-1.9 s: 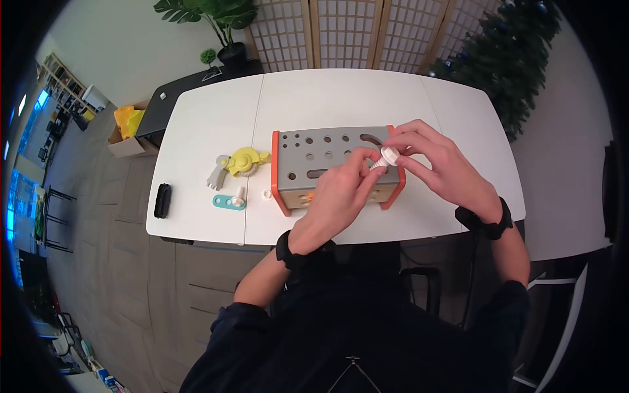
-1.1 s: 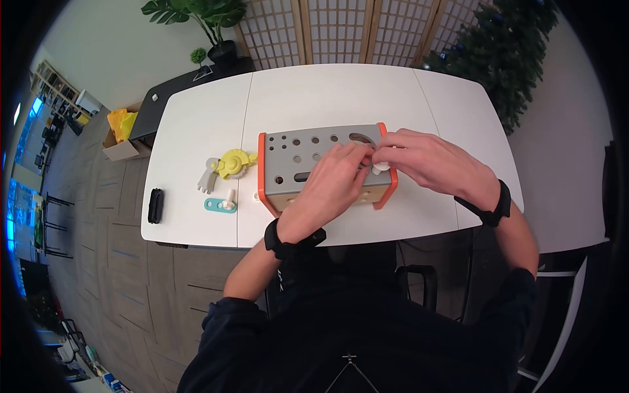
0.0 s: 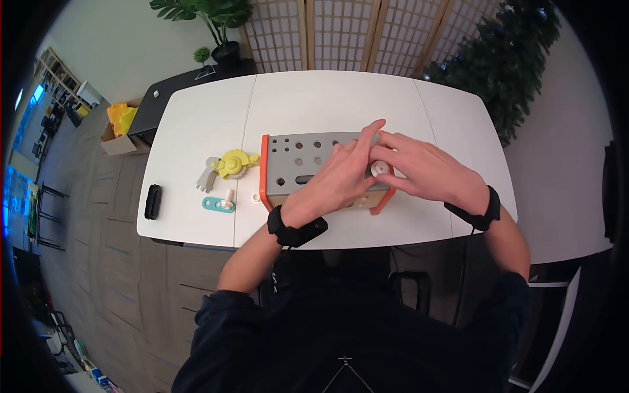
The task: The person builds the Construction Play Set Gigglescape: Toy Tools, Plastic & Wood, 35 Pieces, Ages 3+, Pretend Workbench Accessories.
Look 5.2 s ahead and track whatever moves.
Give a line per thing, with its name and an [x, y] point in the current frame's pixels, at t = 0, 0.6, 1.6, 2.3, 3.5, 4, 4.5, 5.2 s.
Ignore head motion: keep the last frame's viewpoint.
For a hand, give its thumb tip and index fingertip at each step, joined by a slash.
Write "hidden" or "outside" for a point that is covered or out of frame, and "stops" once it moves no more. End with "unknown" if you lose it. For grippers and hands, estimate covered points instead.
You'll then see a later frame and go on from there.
left hand: [379, 178]/[380, 121] [381, 184]/[385, 129] [364, 182]/[366, 127] [386, 190]/[387, 119] [364, 184]/[368, 140] [366, 191]/[367, 152] [369, 188]/[368, 151] [228, 186]/[220, 173]
right hand: [377, 176]/[379, 165] [375, 178]/[381, 169] [375, 182]/[378, 169] [385, 175]/[392, 170] [373, 180]/[382, 171] [374, 185]/[380, 168] [367, 177]/[379, 163] [375, 172]/[385, 164]

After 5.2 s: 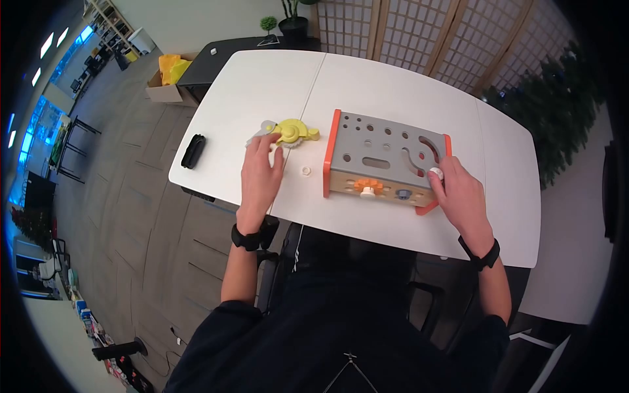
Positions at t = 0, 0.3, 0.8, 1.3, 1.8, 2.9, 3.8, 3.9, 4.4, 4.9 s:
toy workbench with gray top and orange ends: [386, 160] [386, 159] [391, 161] [390, 160] [390, 159] [381, 167] [387, 177] stops
white toy bolt: [277, 166] [275, 167] [285, 164] [308, 150] [278, 159] stops
small white toy nut: [306, 171] [306, 171] [306, 171] [306, 171] [306, 171] [306, 171] [306, 171] [306, 171] [307, 193] [308, 218]
left hand: [284, 151]/[279, 137] [278, 176]/[269, 162] [288, 173]/[280, 161] [303, 157]/[299, 149] [274, 168]/[269, 161] [312, 182]/[311, 150] [329, 201]/[323, 171] [325, 207]/[322, 173] [309, 176]/[308, 167] [317, 219]/[309, 211]
right hand: [432, 175]/[442, 170] [432, 175]/[443, 173] [443, 173]/[450, 171] [427, 200]/[450, 171] [410, 206]/[421, 170] [420, 202]/[431, 144] [430, 209]/[440, 195] [427, 209]/[436, 196] [423, 241]/[427, 230] [328, 252]/[331, 235]

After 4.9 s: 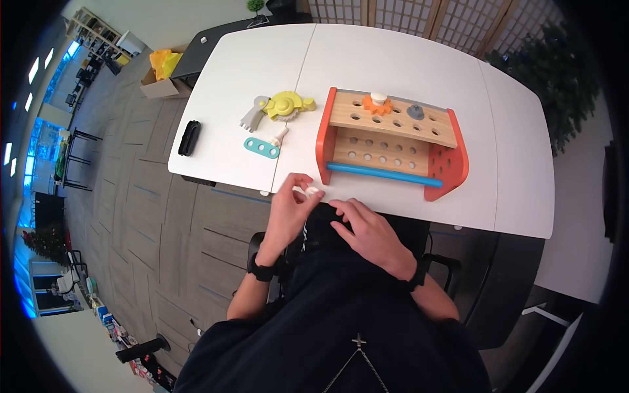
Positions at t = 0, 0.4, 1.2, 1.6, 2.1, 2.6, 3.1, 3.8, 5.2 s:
white toy bolt: [279, 138] [279, 138] [280, 138] [303, 139] [319, 134] [324, 137] [329, 137] stops
small white toy nut: [312, 192] [329, 207] [351, 169] [362, 150] hidden hidden hidden hidden hidden
left hand: [320, 193]/[311, 185] [339, 210]/[336, 198] [277, 144]/[269, 134] [299, 145]/[299, 134] [316, 138]/[322, 126] [317, 141]/[323, 129] [320, 142]/[323, 132] [321, 131]/[323, 141] [319, 129]/[319, 138]
right hand: [334, 227]/[336, 208] [336, 221]/[339, 206] [362, 178]/[367, 168] [365, 159]/[367, 147] [350, 141]/[351, 137] [349, 138]/[352, 134] [352, 146]/[356, 139] [348, 142]/[351, 136] [347, 142]/[350, 135]

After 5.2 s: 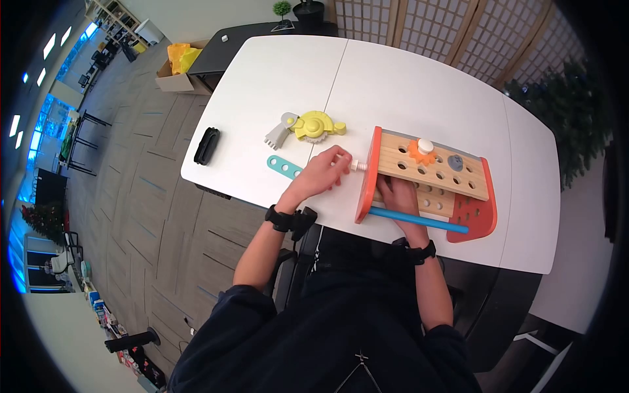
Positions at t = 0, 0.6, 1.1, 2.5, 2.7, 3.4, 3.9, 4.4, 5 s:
left hand: [351, 159]/[348, 167] [352, 162]/[351, 166] [355, 162]/[354, 167] [356, 163]/[357, 170] [355, 165]/[355, 169] [357, 164]/[356, 175] [359, 164]/[357, 167] [360, 164]/[361, 159] [359, 163]/[361, 159]

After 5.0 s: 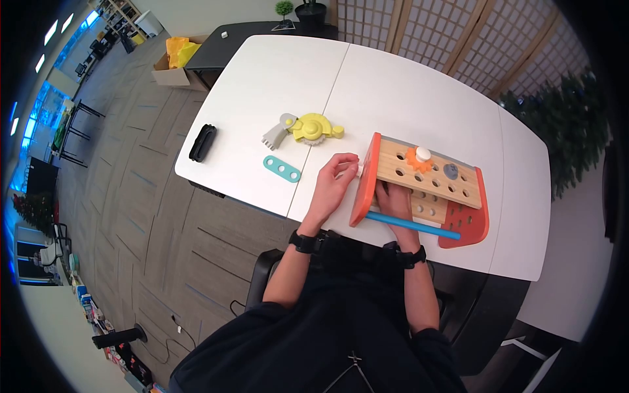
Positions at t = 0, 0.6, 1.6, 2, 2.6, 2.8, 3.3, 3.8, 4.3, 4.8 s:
toy workbench with gray top and orange ends: [421, 190] [421, 190] [421, 190] [421, 190] [423, 191] [419, 186] [420, 183] [417, 175] stops
white toy bolt with wide round head: hidden hidden hidden hidden hidden [472, 162] [464, 213] [465, 201] stops
white toy bolt: [359, 169] [361, 170] [360, 172] [359, 170] [360, 158] [360, 153] [360, 140] stops
yellow and gray toy circular saw: [307, 129] [307, 129] [307, 129] [307, 129] [307, 129] [307, 129] [307, 129] [307, 129] [312, 123] [336, 62]
left hand: [356, 167]/[358, 163] [358, 168]/[360, 165] [359, 168]/[359, 168] [357, 169]/[358, 164] [361, 168]/[366, 165] [350, 158]/[361, 149] [350, 166]/[359, 155] [322, 163]/[332, 135] [286, 134]/[290, 104] [386, 94]/[376, 76]
right hand: [375, 180]/[377, 170] [375, 179]/[377, 170] [373, 180]/[374, 172] [374, 196]/[381, 177] [489, 216]/[465, 207] [497, 219]/[472, 201] [485, 212]/[471, 191] [479, 201]/[467, 184] stops

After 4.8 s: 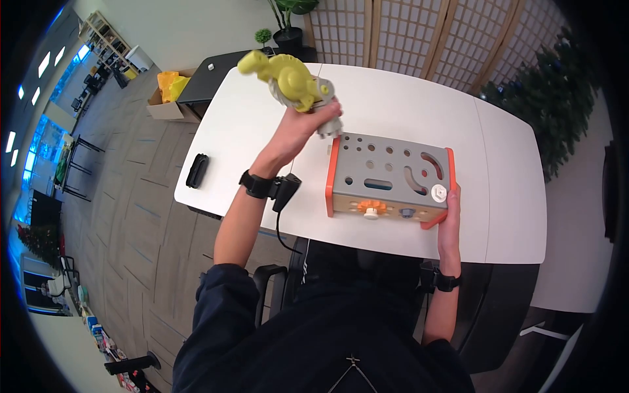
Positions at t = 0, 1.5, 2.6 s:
yellow and gray toy circular saw: [293, 86] [354, 144] [354, 144]
teal three-hole strip: [266, 188] [266, 188] [346, 184]
left hand: [339, 107]/[331, 92] [289, 177]/[298, 149] [341, 188]/[337, 170]
right hand: [453, 190]/[443, 175] [455, 186]/[443, 173] [395, 183]/[395, 165]

